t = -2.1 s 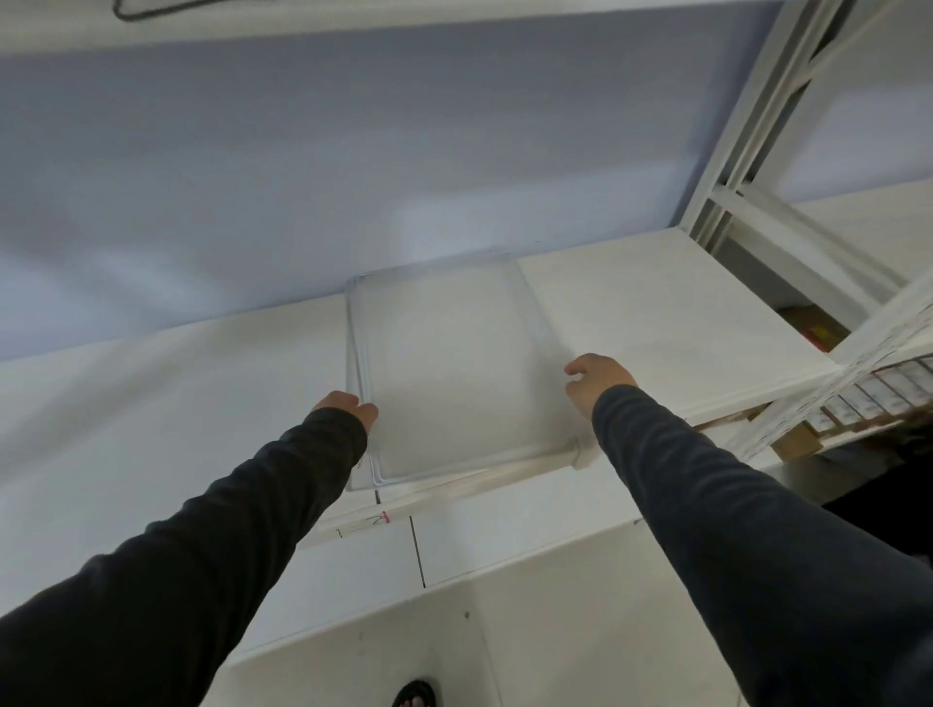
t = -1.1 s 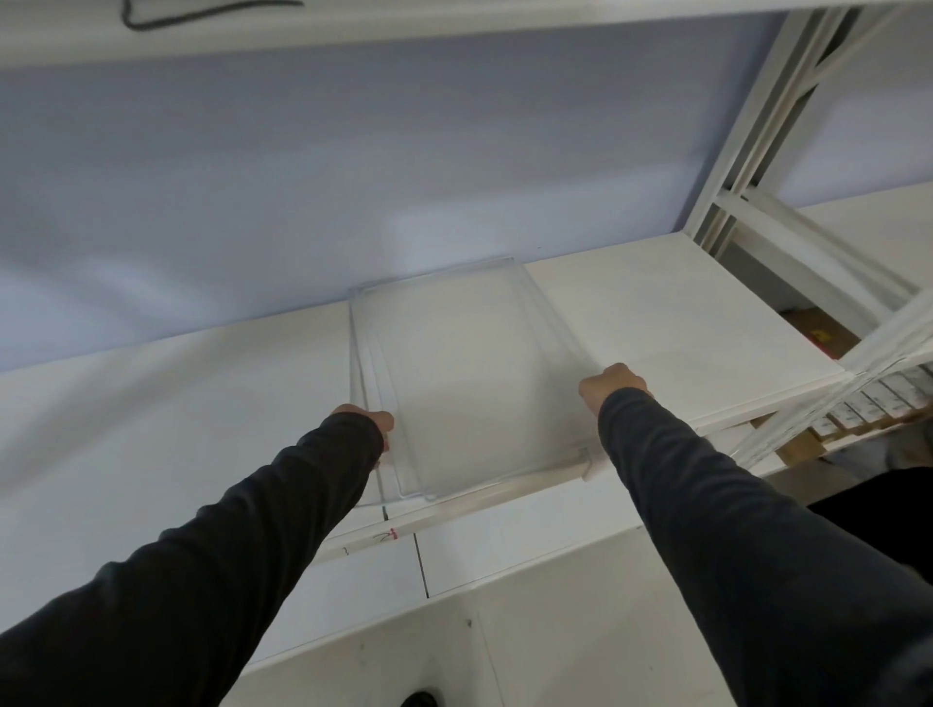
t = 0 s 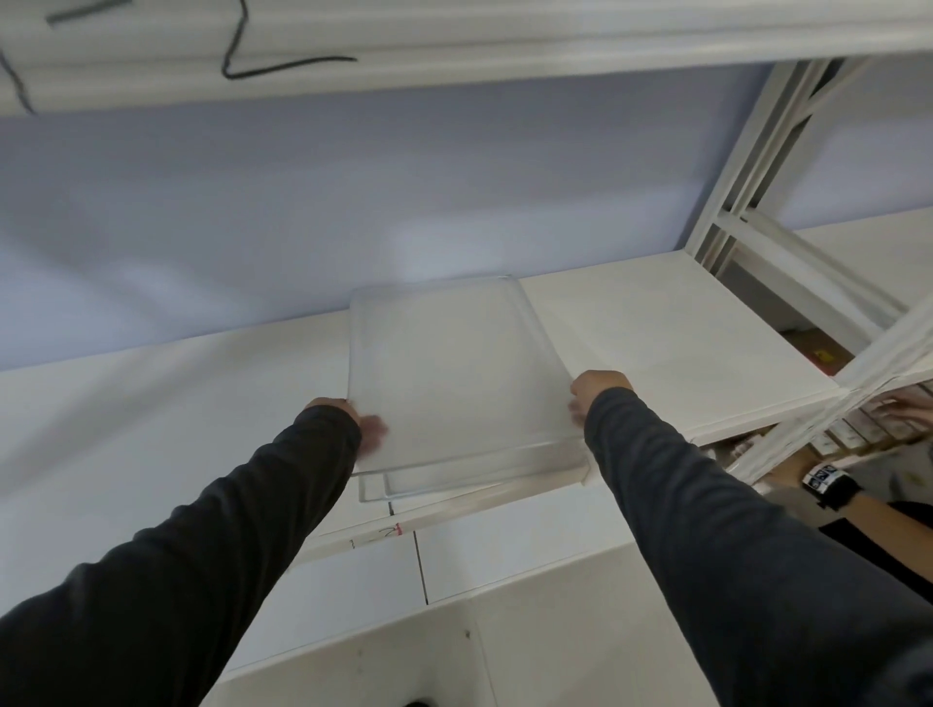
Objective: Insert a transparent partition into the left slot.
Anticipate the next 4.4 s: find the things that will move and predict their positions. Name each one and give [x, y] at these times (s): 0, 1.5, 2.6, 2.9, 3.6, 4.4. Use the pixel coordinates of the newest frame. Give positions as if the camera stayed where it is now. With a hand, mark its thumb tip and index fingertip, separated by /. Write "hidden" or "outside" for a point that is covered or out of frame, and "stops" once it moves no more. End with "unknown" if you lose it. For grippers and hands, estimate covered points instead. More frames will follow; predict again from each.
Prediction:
transparent plastic partition: [455, 373] [109, 439] outside outside outside outside
left hand: [373, 412]/[364, 427] outside outside outside outside outside
right hand: [576, 394]/[572, 405] [301, 471]/[281, 479] outside outside outside outside

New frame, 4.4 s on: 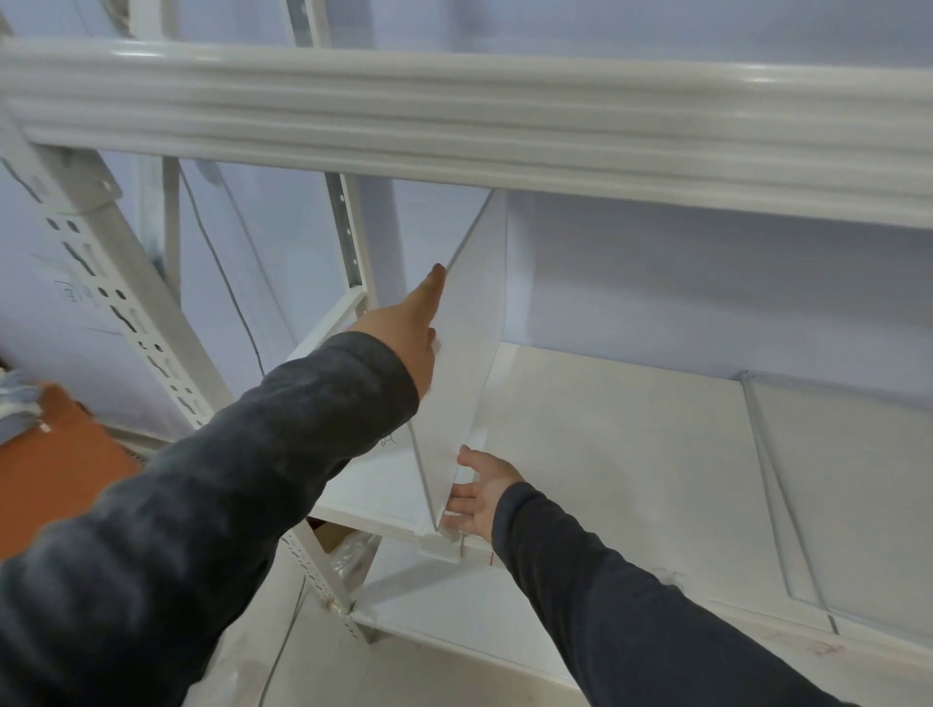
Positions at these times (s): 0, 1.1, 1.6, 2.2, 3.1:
left hand: [430, 336]/[438, 259] [439, 383]/[449, 283] [486, 340]/[468, 249] [621, 445]/[609, 336] [834, 551]/[813, 457]
right hand: [457, 452]/[451, 470] [476, 433]/[467, 449] [518, 431]/[521, 416] [627, 470]/[637, 411] [892, 573]/[896, 511]

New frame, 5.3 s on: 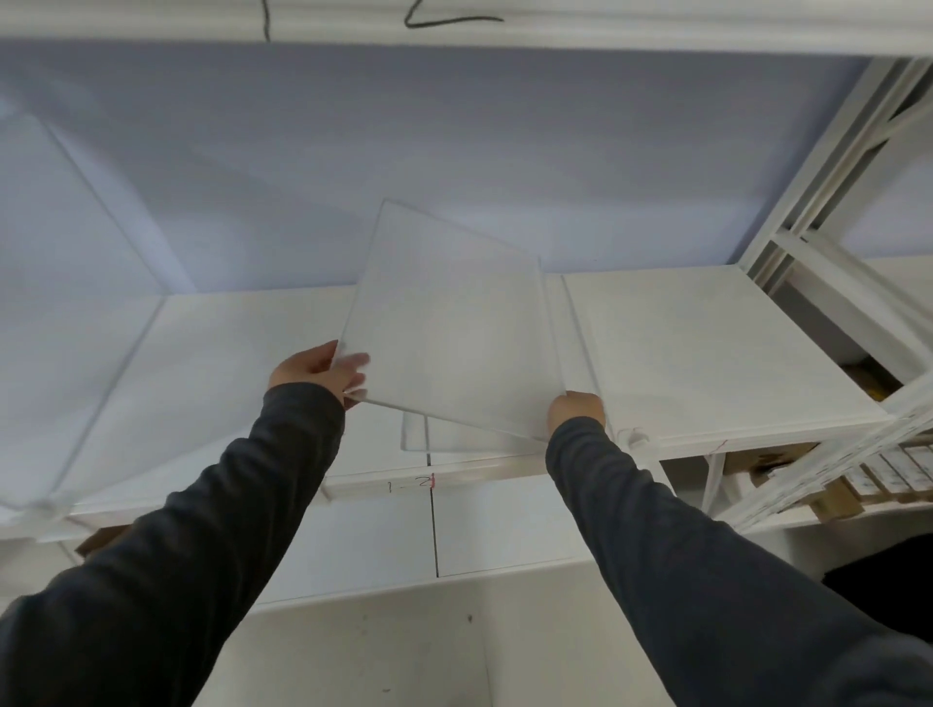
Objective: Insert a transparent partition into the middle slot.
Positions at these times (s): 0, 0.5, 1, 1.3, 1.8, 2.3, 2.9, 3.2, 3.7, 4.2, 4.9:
transparent plastic partition: [455, 324] [356, 304] [257, 284] [235, 280] [252, 285] [260, 293] [254, 296] [261, 291] [235, 294] [276, 285] [240, 293]
left hand: [363, 362]/[352, 350] [318, 371]/[313, 341] [216, 379]/[214, 314] [186, 382]/[188, 319] [207, 371]/[207, 343] [227, 363]/[216, 389] [227, 365]/[218, 396] [237, 369]/[230, 398] [221, 367]/[215, 403] [248, 373]/[245, 398] [229, 367]/[225, 399]

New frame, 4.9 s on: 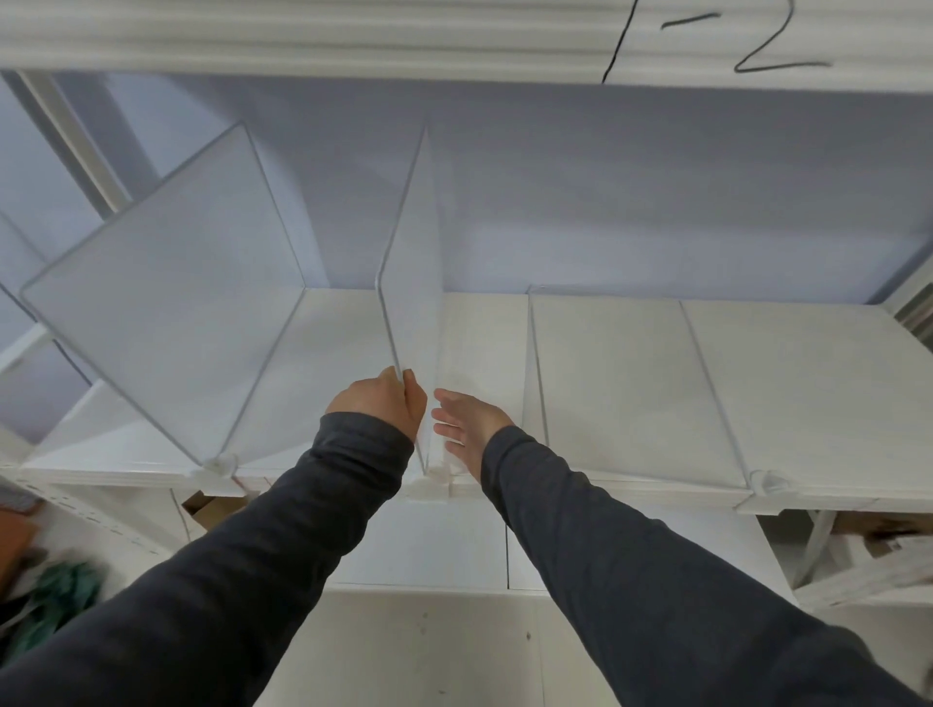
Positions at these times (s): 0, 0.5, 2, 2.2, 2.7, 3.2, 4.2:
left hand: [405, 362]/[390, 390] [410, 355]/[395, 383] [419, 376]/[403, 400] [427, 382]/[400, 417] [503, 425]/[484, 408] [577, 428]/[564, 352] [565, 406]/[556, 344]
right hand: [442, 399]/[434, 399] [437, 397]/[430, 395] [434, 397]/[428, 393] [435, 398]/[429, 395] [495, 396]/[484, 375] [592, 417]/[593, 363] [626, 406]/[629, 360]

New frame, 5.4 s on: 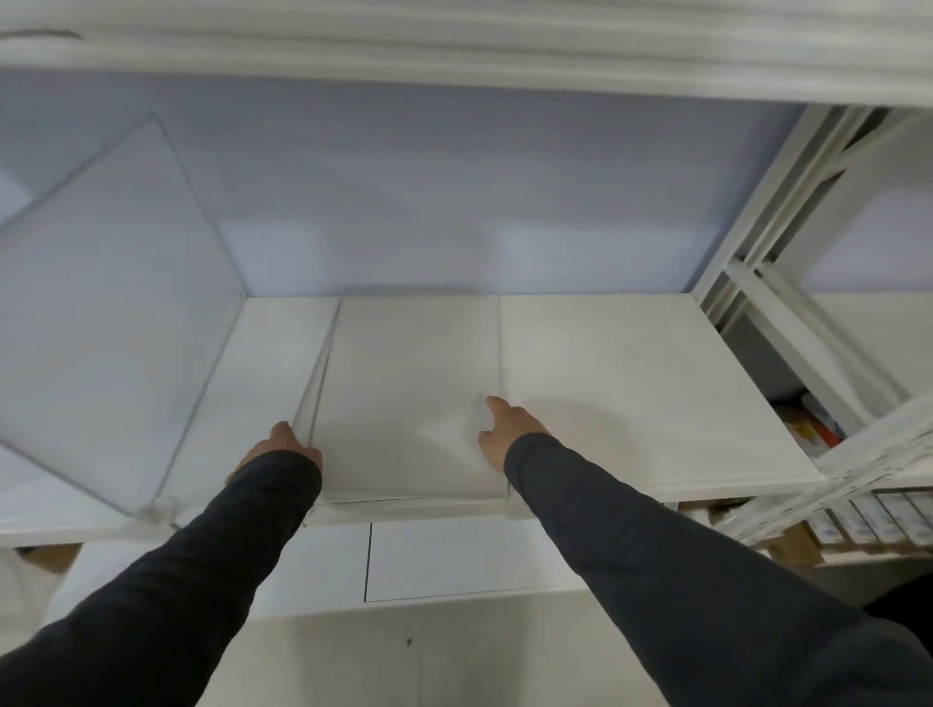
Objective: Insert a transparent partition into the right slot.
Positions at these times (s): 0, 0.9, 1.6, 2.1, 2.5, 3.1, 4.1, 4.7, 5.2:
transparent plastic partition: [411, 394] [407, 376] [472, 321] [501, 309] [533, 301] [533, 299] [539, 301] [535, 305] [534, 309]
left hand: [304, 452]/[286, 439] [286, 405]/[280, 406] [496, 401]/[472, 355] [537, 413]/[519, 404] [566, 407]/[542, 396] [575, 397]/[543, 378] [570, 408]/[542, 403] [561, 465]/[532, 413] [533, 496]/[524, 473]
right hand: [489, 431]/[490, 396] [502, 424]/[499, 398] [512, 423]/[505, 395] [518, 413]/[512, 385] [528, 399]/[521, 378] [521, 394]/[510, 389] [537, 405]/[523, 410] [543, 427]/[530, 430] [561, 476]/[547, 473]

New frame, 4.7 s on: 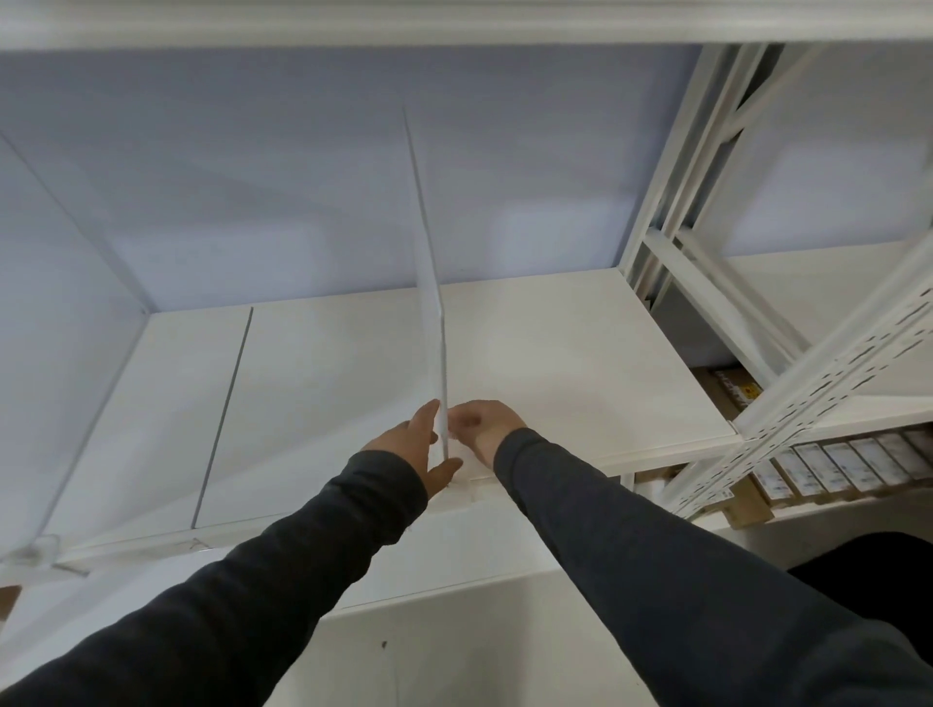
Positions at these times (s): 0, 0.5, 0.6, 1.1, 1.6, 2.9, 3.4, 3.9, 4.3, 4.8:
transparent plastic partition: [432, 294] [430, 298] [430, 298] [427, 303] [468, 295] [520, 293] [547, 292] stops
left hand: [463, 458]/[437, 406] [445, 491]/[439, 468] [443, 490]/[437, 469] [448, 481]/[437, 478] [478, 511]/[466, 501] [510, 470]/[507, 429] [416, 496]/[392, 399] [274, 521]/[234, 424] [182, 531]/[154, 458] [14, 583]/[12, 592]
right hand: [450, 419]/[441, 423] [471, 468]/[459, 465] [468, 478]/[460, 472] [459, 483]/[453, 474] [495, 473]/[487, 468] [514, 482]/[527, 498] [405, 481]/[403, 429] [267, 507]/[263, 451] [170, 534]/[167, 481] [63, 559]/[70, 535]

